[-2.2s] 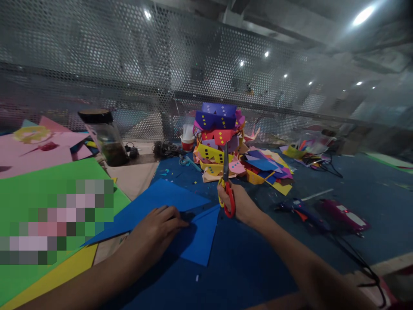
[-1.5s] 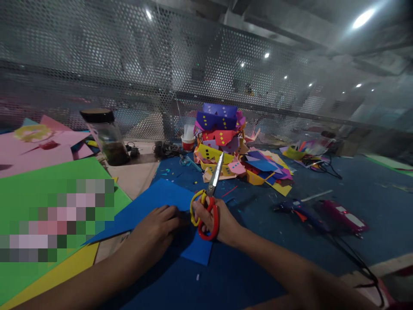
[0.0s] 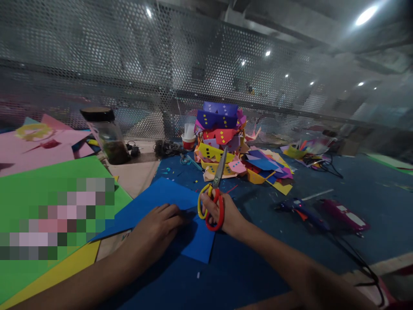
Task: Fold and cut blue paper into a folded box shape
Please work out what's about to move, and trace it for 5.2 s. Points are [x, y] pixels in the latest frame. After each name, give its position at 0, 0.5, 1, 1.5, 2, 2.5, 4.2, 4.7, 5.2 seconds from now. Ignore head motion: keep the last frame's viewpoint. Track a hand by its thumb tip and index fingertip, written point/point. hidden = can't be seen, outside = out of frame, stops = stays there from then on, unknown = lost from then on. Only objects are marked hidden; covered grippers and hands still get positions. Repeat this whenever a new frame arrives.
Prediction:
red and yellow scissors: [215, 189] [223, 184] [222, 183] [224, 182] [225, 181] [224, 182] [218, 187] [216, 189] [214, 190]
right hand: [201, 194]/[205, 207] [209, 187]/[213, 202] [209, 189]/[214, 200] [211, 191]/[220, 197] [214, 189]/[220, 195] [216, 188]/[220, 193] [206, 192]/[210, 201] [204, 194]/[210, 198] [216, 195]/[222, 188]

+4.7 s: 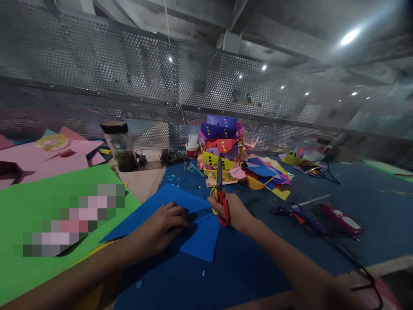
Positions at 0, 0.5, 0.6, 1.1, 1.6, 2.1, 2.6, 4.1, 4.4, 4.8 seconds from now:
folded blue paper piece: [199, 233] [199, 234] [199, 234] [200, 236] [199, 236] [199, 237] [198, 236] [193, 230] [191, 226] [193, 229]
left hand: [184, 224]/[195, 231] [183, 225]/[196, 231] [184, 226]/[196, 230] [184, 226]/[194, 234] [185, 230]/[192, 234] [183, 227]/[192, 221] [185, 221]/[187, 218] [178, 218]/[182, 218] [177, 216]/[179, 214] [180, 216]/[183, 217]
right hand: [208, 198]/[213, 203] [218, 200]/[223, 193] [220, 200]/[223, 192] [216, 201]/[214, 200] [209, 222]/[211, 217] [211, 222]/[212, 220] [213, 219]/[213, 217] [199, 271]/[199, 239] [202, 260]/[199, 238] [202, 254]/[202, 245]

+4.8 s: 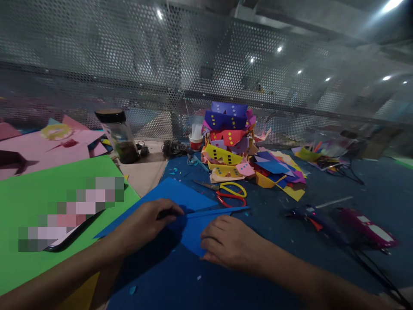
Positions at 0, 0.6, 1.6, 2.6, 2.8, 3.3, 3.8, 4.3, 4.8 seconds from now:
left hand: [179, 215]/[183, 216] [177, 217]/[184, 220] [178, 228]/[188, 226] [188, 241]/[188, 233] [189, 264]/[197, 232] [183, 299]/[204, 236] [182, 300]/[202, 235] [182, 304]/[198, 237] [186, 303]/[198, 234]
right hand: [201, 260]/[203, 248] [201, 257]/[202, 241] [200, 257]/[205, 233] [202, 238]/[208, 230] [204, 236]/[208, 230] [204, 234]/[209, 228] [204, 233]/[208, 228] [206, 241]/[201, 229] [207, 239]/[201, 230]

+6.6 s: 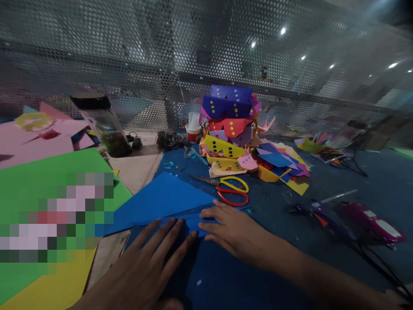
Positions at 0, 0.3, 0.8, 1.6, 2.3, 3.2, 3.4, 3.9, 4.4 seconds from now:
left hand: [185, 309]/[196, 237] outside/[195, 238] [188, 309]/[197, 237] [190, 308]/[194, 239] [190, 298]/[194, 242] [185, 295]/[193, 240] [186, 295]/[192, 241] [187, 294]/[194, 241] [185, 269]/[195, 241]
right hand: [207, 239]/[199, 228] [207, 237]/[198, 228] [207, 238]/[198, 228] [207, 240]/[199, 229] [205, 234]/[197, 221] [208, 236]/[197, 215] [211, 236]/[198, 214] [218, 236]/[197, 213] [215, 235]/[200, 215]

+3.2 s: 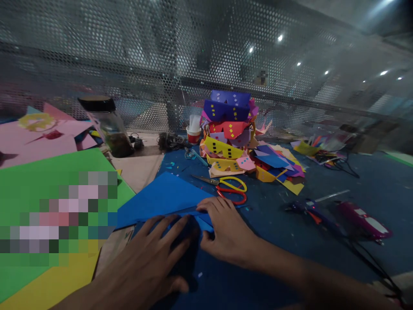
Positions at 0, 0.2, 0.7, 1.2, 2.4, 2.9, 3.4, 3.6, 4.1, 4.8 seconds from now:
left hand: [186, 288]/[193, 236] [188, 288]/[193, 237] [189, 287]/[195, 237] [186, 264]/[195, 238] [191, 230]/[196, 221] [189, 232]/[194, 218] [185, 233]/[192, 218] [182, 232]/[190, 218] [187, 231]/[191, 219] [181, 235]/[190, 217]
right hand: [208, 232]/[197, 212] [211, 232]/[198, 211] [218, 232]/[198, 210] [215, 231]/[200, 212] [203, 231]/[200, 211] stops

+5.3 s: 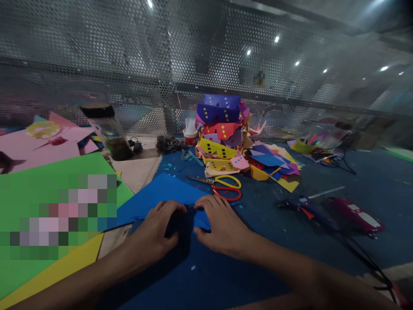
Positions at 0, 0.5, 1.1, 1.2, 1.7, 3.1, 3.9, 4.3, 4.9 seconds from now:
folded blue paper piece: [187, 220] [187, 219] [186, 219] [186, 219] [188, 220] [191, 220] [193, 223] [191, 234] [171, 213]
left hand: [173, 232]/[185, 215] [171, 233]/[184, 215] [171, 233]/[184, 216] [175, 230]/[184, 217] [181, 228]/[185, 217] [173, 231]/[192, 232] [178, 225]/[189, 214] [176, 227]/[184, 227] [166, 209]/[164, 209]
right hand: [198, 228]/[194, 210] [198, 229]/[194, 209] [198, 228]/[194, 210] [198, 228]/[194, 210] [199, 229]/[194, 210] [208, 209]/[201, 204] [204, 211]/[204, 211] [198, 219]/[198, 220] [223, 187]/[220, 184]

